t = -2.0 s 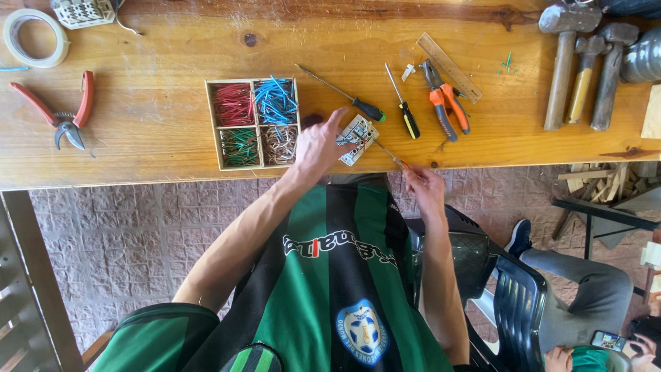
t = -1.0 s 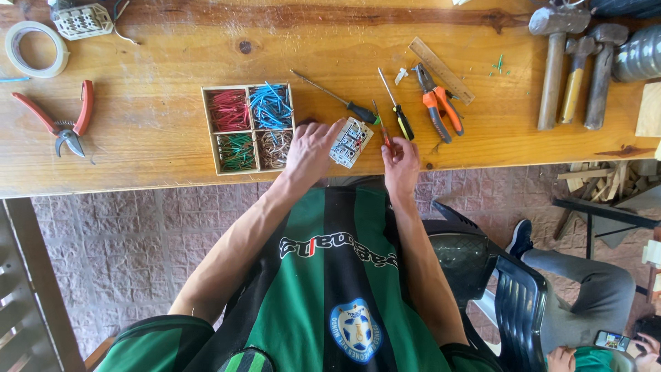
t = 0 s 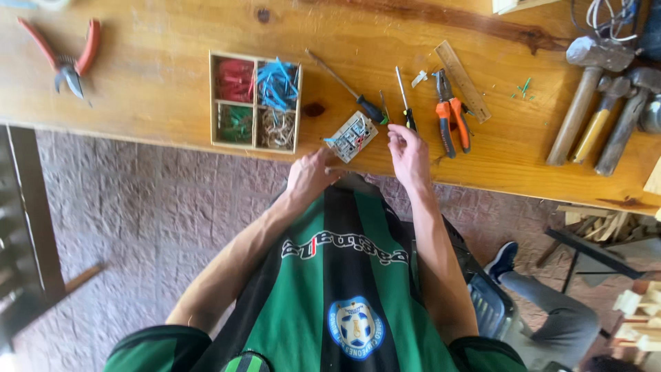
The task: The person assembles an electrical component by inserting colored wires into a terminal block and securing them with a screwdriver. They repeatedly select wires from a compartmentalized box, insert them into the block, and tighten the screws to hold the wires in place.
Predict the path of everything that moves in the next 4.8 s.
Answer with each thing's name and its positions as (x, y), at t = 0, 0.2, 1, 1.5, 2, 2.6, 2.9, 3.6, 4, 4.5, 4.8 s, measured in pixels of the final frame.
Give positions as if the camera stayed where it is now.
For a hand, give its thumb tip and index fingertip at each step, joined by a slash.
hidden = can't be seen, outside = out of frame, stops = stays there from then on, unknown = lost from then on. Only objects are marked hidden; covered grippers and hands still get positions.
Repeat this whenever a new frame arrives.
white terminal block with wires: (352, 137) (352, 137) (352, 137) (346, 136) (344, 139) (356, 148) (383, 168) (381, 176) (373, 170) (366, 164) (368, 165)
small red-handled screwdriver: (386, 114) (386, 114) (386, 114) (386, 114) (392, 125) (420, 143) (447, 159) (449, 171) (437, 161) (431, 158) (429, 156)
left hand: (341, 173)/(331, 154) (344, 168)/(330, 149) (356, 171)/(317, 126) (353, 161)/(336, 121) (347, 161)/(334, 121) (358, 173)/(354, 130) (377, 200)/(381, 144) (374, 207)/(383, 148) (367, 202)/(379, 141) (361, 196)/(373, 137) (362, 197)/(374, 138)
right hand: (393, 138)/(389, 127) (385, 141)/(381, 135) (380, 160)/(374, 157) (407, 148)/(409, 138) (389, 142)/(400, 131) (421, 159)/(419, 151) (451, 161)/(448, 144) (436, 172)/(440, 157) (447, 156)/(439, 148) (436, 165)/(445, 138) (433, 154)/(442, 139)

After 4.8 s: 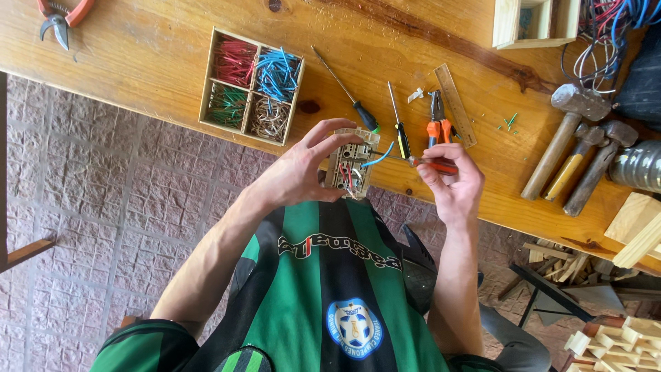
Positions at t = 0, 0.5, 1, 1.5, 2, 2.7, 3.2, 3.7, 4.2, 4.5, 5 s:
white terminal block with wires: (352, 164) (344, 161) (313, 134) (308, 137) (306, 148) (300, 149) (299, 137) (263, 117) (229, 130) (212, 130) (190, 131)
small red-handled screwdriver: (412, 161) (420, 159) (396, 147) (389, 160) (387, 167) (387, 164) (376, 157) (356, 143) (351, 132) hidden hidden
left hand: (342, 197)/(362, 139) (336, 201)/(358, 130) (300, 175)/(333, 102) (289, 174)/(330, 105) (288, 184)/(328, 114) (285, 186)/(319, 115) (286, 175)/(315, 110) (258, 157)/(270, 94) (235, 166)/(229, 107) (222, 167)/(209, 105) (208, 168)/(184, 106)
right hand: (416, 165)/(426, 152) (437, 149)/(432, 143) (428, 138)/(416, 138) (419, 156)/(409, 157) (415, 168)/(416, 146) (389, 166)/(406, 149) (377, 152)/(372, 145) (350, 146)/(358, 139) (342, 124)/(354, 112) (315, 89)/(314, 82) (283, 67)/(287, 64)

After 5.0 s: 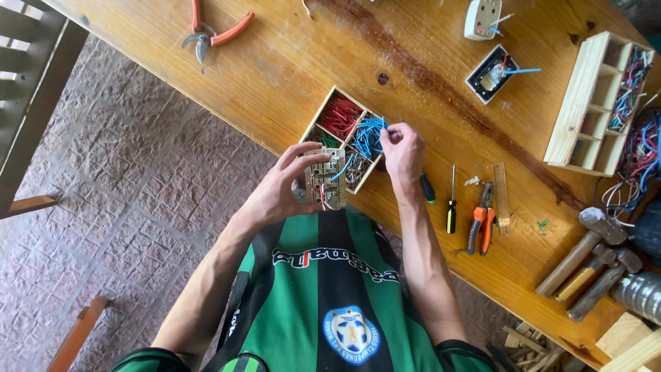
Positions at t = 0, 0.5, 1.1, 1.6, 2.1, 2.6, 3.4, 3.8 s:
white terminal block with wires: (324, 179) (327, 171) (373, 181) (400, 203) (388, 200) stops
short blue wire: (383, 126) (394, 125) (447, 186) (472, 227) (460, 226) (408, 153) (389, 142) hidden
left hand: (322, 210)/(328, 158) (325, 205)/(331, 152) (372, 215)/(392, 162) (394, 226)/(418, 193) (388, 218)/(401, 187) (394, 218)/(396, 174) (361, 139)/(362, 132) (366, 130)/(366, 128)
right hand: (383, 133)/(386, 131) (392, 130)/(393, 132) (456, 197)/(461, 177) (472, 240)/(480, 227) (462, 238)/(466, 228) (419, 159)/(415, 153) (391, 149)/(393, 144) (422, 178)/(421, 174)

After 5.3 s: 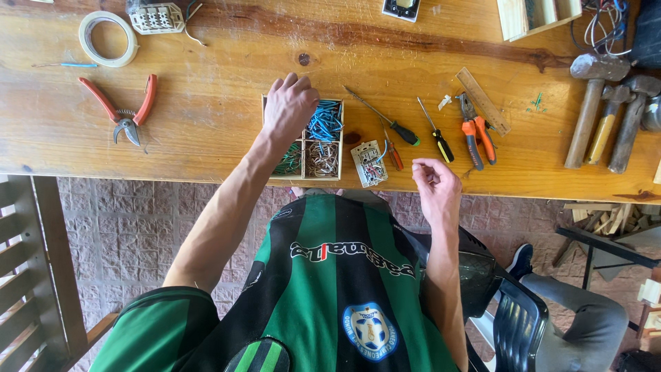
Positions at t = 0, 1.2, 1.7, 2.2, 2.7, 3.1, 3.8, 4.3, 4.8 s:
short wire piece: hidden hidden (345, 106) (375, 148) (387, 157) (399, 160) (409, 160) (413, 166) (401, 165)
left hand: (313, 101)/(313, 100) (343, 98)/(338, 98) (343, 89)/(338, 95) (373, 150)/(368, 143) (384, 159)/(378, 155) (399, 164)/(394, 161) (411, 160)/(397, 179) (414, 171)/(412, 169) (398, 167)/(400, 168)
right hand: (418, 168)/(414, 163) (422, 167)/(420, 161) (412, 160)/(407, 153) (377, 158)/(374, 154) (398, 156)/(396, 153) (402, 162)/(398, 164) (426, 161)/(412, 161) (420, 167)/(415, 169) (405, 171)/(401, 169)

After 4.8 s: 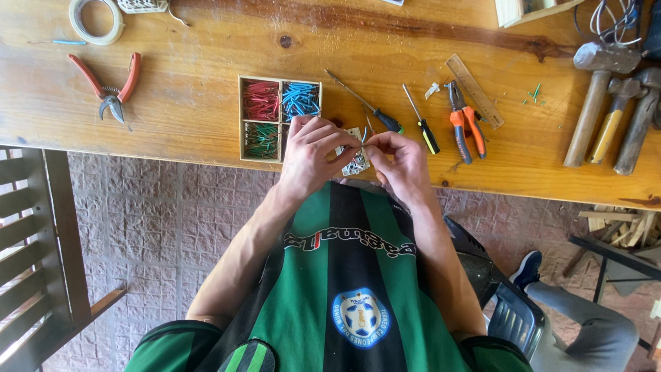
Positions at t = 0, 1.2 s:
left hand: (357, 146)/(358, 147) (353, 136)/(350, 135)
right hand: (369, 153)/(366, 151) (359, 140)/(355, 137)

